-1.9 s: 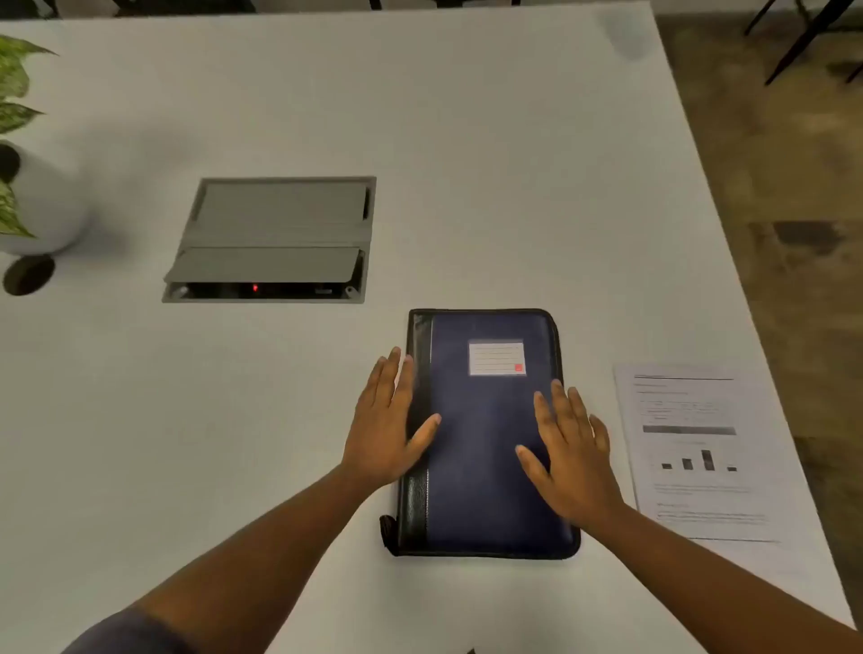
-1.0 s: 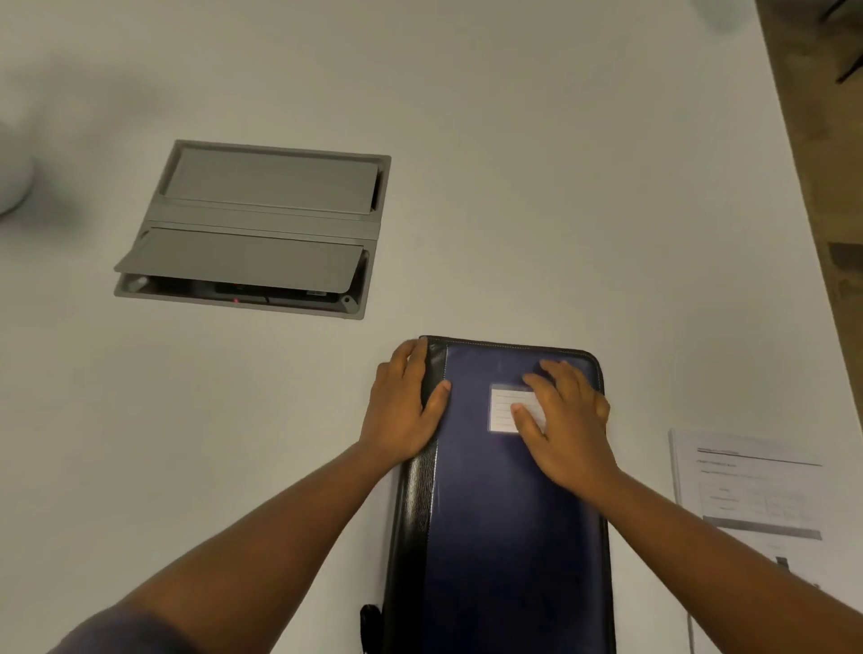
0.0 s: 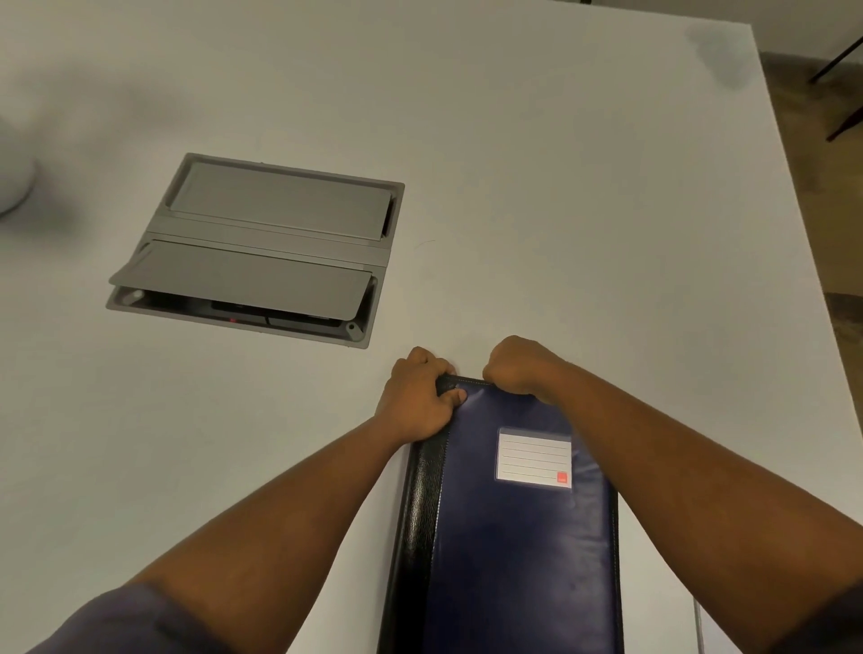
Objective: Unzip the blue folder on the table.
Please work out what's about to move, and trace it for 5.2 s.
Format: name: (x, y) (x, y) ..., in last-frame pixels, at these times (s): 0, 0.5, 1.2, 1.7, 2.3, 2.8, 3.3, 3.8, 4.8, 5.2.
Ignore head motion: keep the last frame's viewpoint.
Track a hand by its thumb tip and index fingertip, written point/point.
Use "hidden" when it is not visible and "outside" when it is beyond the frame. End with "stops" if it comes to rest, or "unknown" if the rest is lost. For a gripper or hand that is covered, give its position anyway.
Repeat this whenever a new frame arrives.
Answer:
blue zippered folder: (508, 529) (508, 529) (509, 528) (509, 528) (508, 530) (508, 533) (511, 542) (519, 545) stops
left hand: (463, 393)/(454, 374) (463, 393)/(459, 382) (463, 390)/(456, 382) (460, 390)/(457, 384) (463, 393)/(459, 387) (458, 384)/(461, 383) (466, 380)/(456, 385) (586, 397)/(590, 405) (585, 389)/(594, 407) (586, 389)/(594, 407)
right hand: (497, 379)/(500, 381) (499, 384)/(491, 386) (481, 379)/(488, 380) (471, 380)/(477, 378) (468, 377)/(473, 374) (541, 378)/(543, 375) (618, 412)/(607, 413) (620, 418)/(606, 413) (630, 466)/(623, 472) (629, 485)/(621, 481)

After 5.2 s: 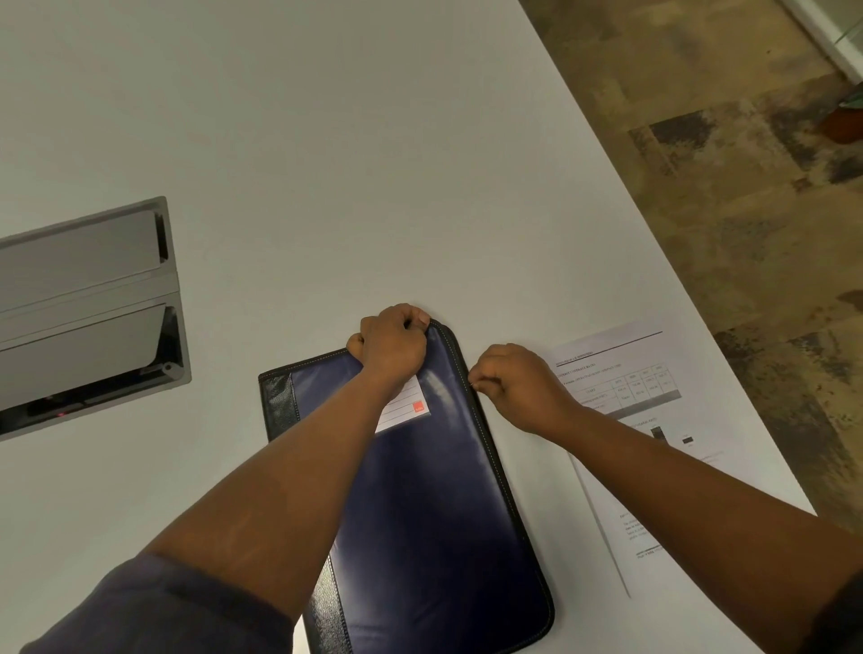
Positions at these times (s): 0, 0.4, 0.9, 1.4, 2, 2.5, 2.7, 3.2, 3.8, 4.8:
blue zippered folder: (405, 485) (407, 486) (413, 495) (411, 498) (408, 504) (408, 515) (412, 507) (416, 512) (413, 511) (409, 517)
left hand: (414, 316)/(426, 330) (452, 356)/(396, 321) (501, 398)/(397, 342) (493, 388)/(401, 339) (488, 389)/(399, 344) (509, 433)/(422, 367) (537, 521)/(449, 436) (549, 552)/(450, 467) (542, 543)/(448, 462) outside/(496, 553)
right hand: (479, 383)/(473, 383) (479, 387)/(474, 385) (488, 392)/(477, 389) (494, 401)/(483, 409) (547, 541)/(530, 544) (557, 568)/(543, 575) (558, 570)/(545, 579) (554, 576)/(546, 588) outside outside

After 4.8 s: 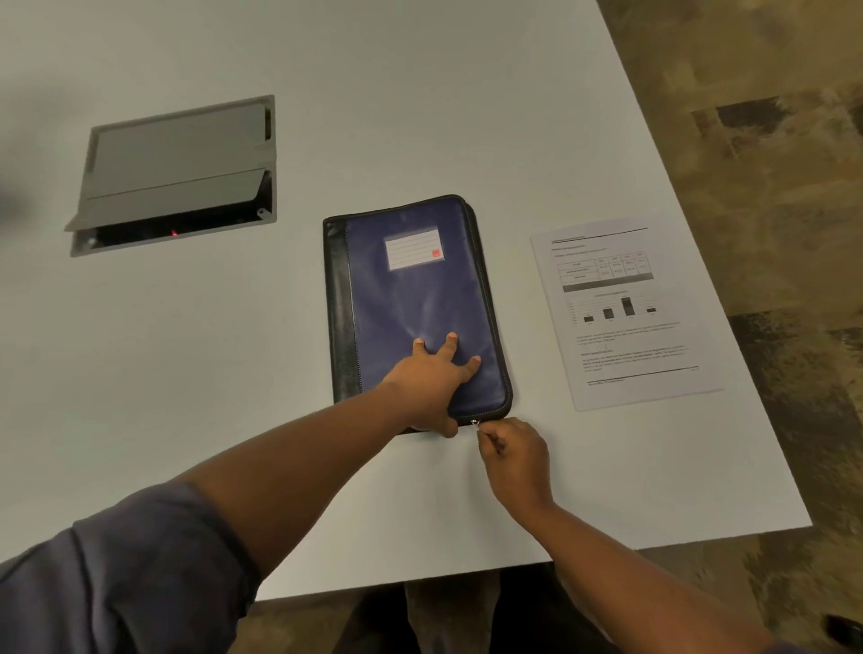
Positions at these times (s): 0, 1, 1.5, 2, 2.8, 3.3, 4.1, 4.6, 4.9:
left hand: (452, 428)/(476, 356) (430, 439)/(417, 422) (422, 438)/(421, 451) (412, 442)/(417, 459) (406, 443)/(409, 462) (405, 447)/(407, 464) (385, 443)/(378, 402) (376, 435)/(380, 397) (369, 434)/(371, 413)
right hand: (480, 434)/(477, 438) (468, 415)/(473, 402) (477, 391)/(500, 390) (490, 387)/(506, 392) (487, 388)/(502, 395) (487, 389)/(504, 391) (440, 449)/(444, 450) (397, 446)/(399, 448) (394, 447)/(396, 442)

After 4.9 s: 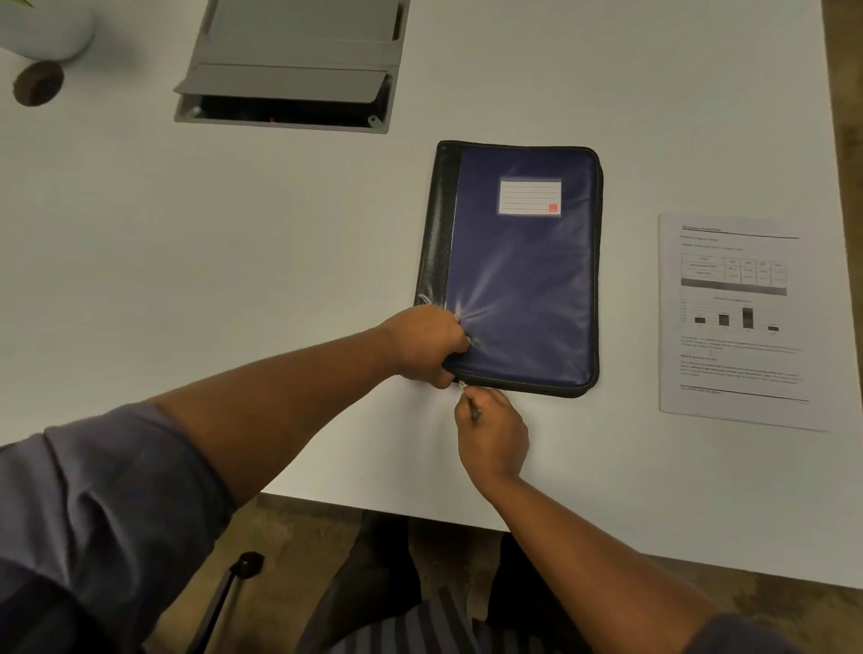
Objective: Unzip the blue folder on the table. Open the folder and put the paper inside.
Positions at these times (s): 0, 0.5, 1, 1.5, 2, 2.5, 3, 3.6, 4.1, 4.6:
blue zippered folder: (512, 264) (510, 265) (511, 263) (511, 265) (509, 268) (515, 259) (480, 266) (419, 270) (428, 278) (457, 292)
left hand: (445, 375)/(448, 356) (447, 373)/(445, 356) (449, 374)/(447, 356) (450, 378)/(457, 347) (427, 372)/(461, 338) (447, 377)/(456, 327) (466, 183)/(435, 157) (283, 198)/(291, 168) (272, 258)/(253, 222) (376, 299)/(300, 261)
right hand: (465, 395)/(466, 391) (416, 391)/(420, 387) (393, 393)/(398, 389) (500, 383)/(502, 373) (567, 348)/(583, 344) (592, 327)/(587, 346) (426, 283)/(439, 317) (556, 309)/(599, 287) (573, 323)/(616, 314) (597, 334)/(639, 334)

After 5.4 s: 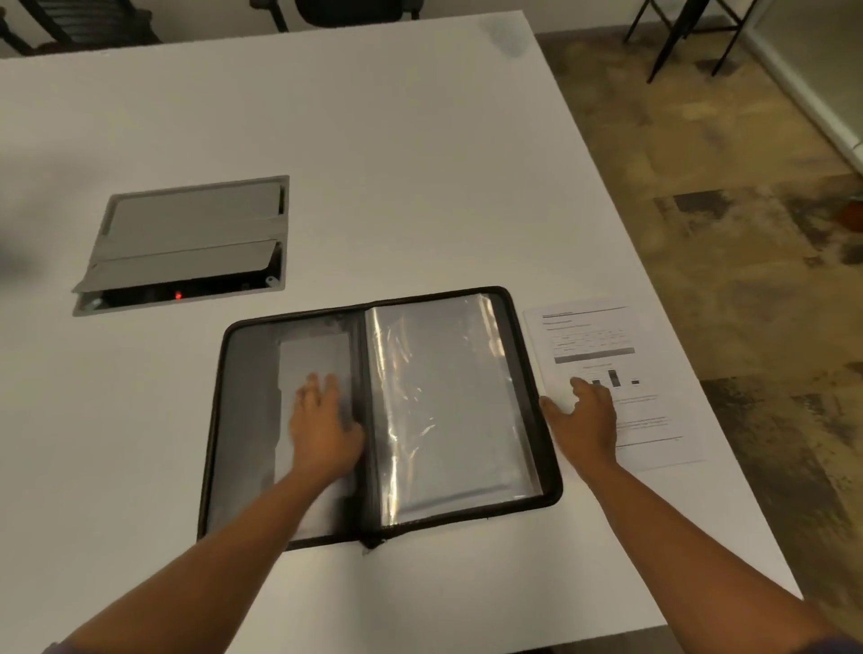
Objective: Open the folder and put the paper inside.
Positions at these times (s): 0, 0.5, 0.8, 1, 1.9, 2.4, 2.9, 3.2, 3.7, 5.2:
printed paper sheet with bar chart: (610, 380) (602, 384) (604, 382) (603, 383) (611, 373) (509, 302) (417, 267) (414, 258) (452, 200) (432, 223)
left hand: (355, 423)/(328, 375) (569, 437)/(559, 372) (568, 443)/(553, 381) (568, 441)/(553, 381) (587, 434)/(560, 369) (461, 329)/(464, 309) (356, 288)/(359, 264) (355, 273)/(356, 259) (407, 316)/(404, 304) (421, 302)/(415, 295)
right hand: (542, 398)/(572, 382) (652, 407)/(692, 394) (649, 407)/(678, 403) (646, 401)/(669, 397) (681, 386)/(673, 378) (578, 338)/(565, 327) (455, 284)/(447, 273) (447, 266)/(441, 256) (468, 234)/(468, 226) (457, 251)/(451, 236)

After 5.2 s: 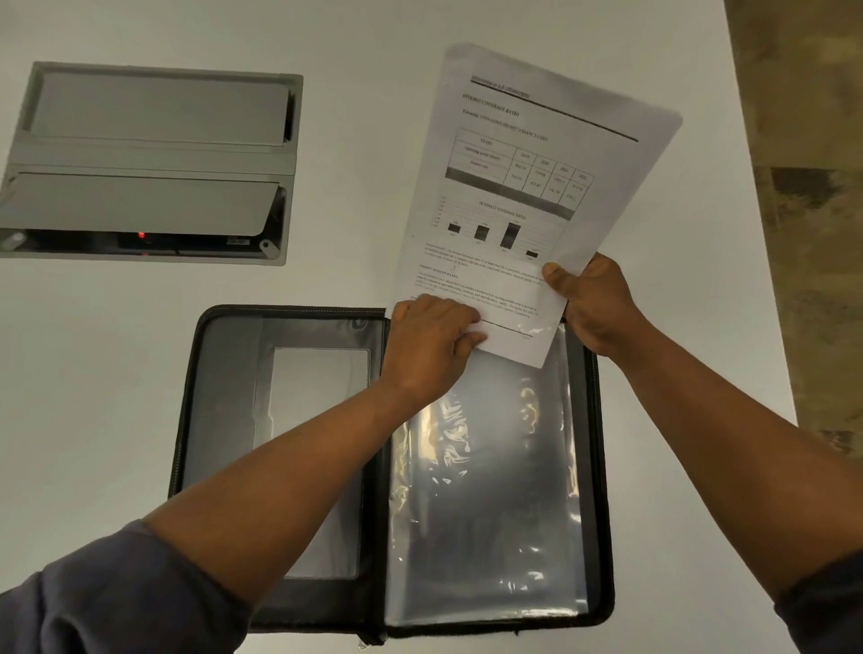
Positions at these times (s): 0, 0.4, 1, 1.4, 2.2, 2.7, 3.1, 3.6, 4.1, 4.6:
printed paper sheet with bar chart: (512, 209) (523, 221) (512, 236) (507, 238) (499, 239) (479, 273) (479, 305) (481, 335) (479, 359) (480, 388)
left hand: (478, 334)/(472, 321) (406, 283)/(419, 278) (410, 303)/(415, 299) (412, 316)/(427, 299) (409, 322)/(418, 298) (417, 285)/(422, 277) (415, 297)/(418, 286) (412, 286)/(410, 295) (413, 281)/(409, 286) (414, 286)/(413, 276)
right hand: (544, 267)/(541, 243) (550, 272)/(546, 252) (544, 277)/(540, 256) (540, 279)/(534, 258) (536, 274)/(530, 255) (525, 299)/(515, 278) (529, 291)/(518, 278) (532, 286)/(522, 282) (534, 290)/(526, 286) (535, 293)/(526, 287)

